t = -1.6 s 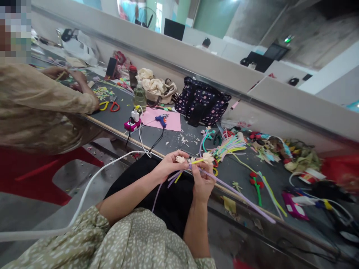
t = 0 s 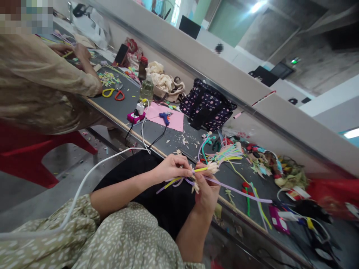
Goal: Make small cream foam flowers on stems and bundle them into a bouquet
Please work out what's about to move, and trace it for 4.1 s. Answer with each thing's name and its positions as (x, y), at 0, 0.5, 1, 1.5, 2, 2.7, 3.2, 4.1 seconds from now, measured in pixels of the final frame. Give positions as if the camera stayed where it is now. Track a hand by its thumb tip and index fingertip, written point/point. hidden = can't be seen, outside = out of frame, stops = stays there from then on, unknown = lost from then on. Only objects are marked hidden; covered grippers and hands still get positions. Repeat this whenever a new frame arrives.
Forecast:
bunch of cream foam flowers on purple and yellow stems: (197, 173) (195, 172) (193, 176) (199, 167) (195, 166) (194, 167) (199, 166) (195, 167)
left hand: (195, 174)/(194, 175) (192, 170)/(191, 170) (190, 177)/(188, 175) (188, 170)/(194, 158) (196, 169)/(193, 166) (192, 169)/(192, 169) (190, 166)/(192, 166) (195, 171)/(194, 174)
right hand: (197, 173)/(198, 174) (194, 172)/(196, 168) (193, 174)/(194, 173) (203, 165)/(205, 167) (197, 167)/(197, 169) (197, 169)/(197, 171) (202, 167)/(202, 172) (197, 169)/(197, 171)

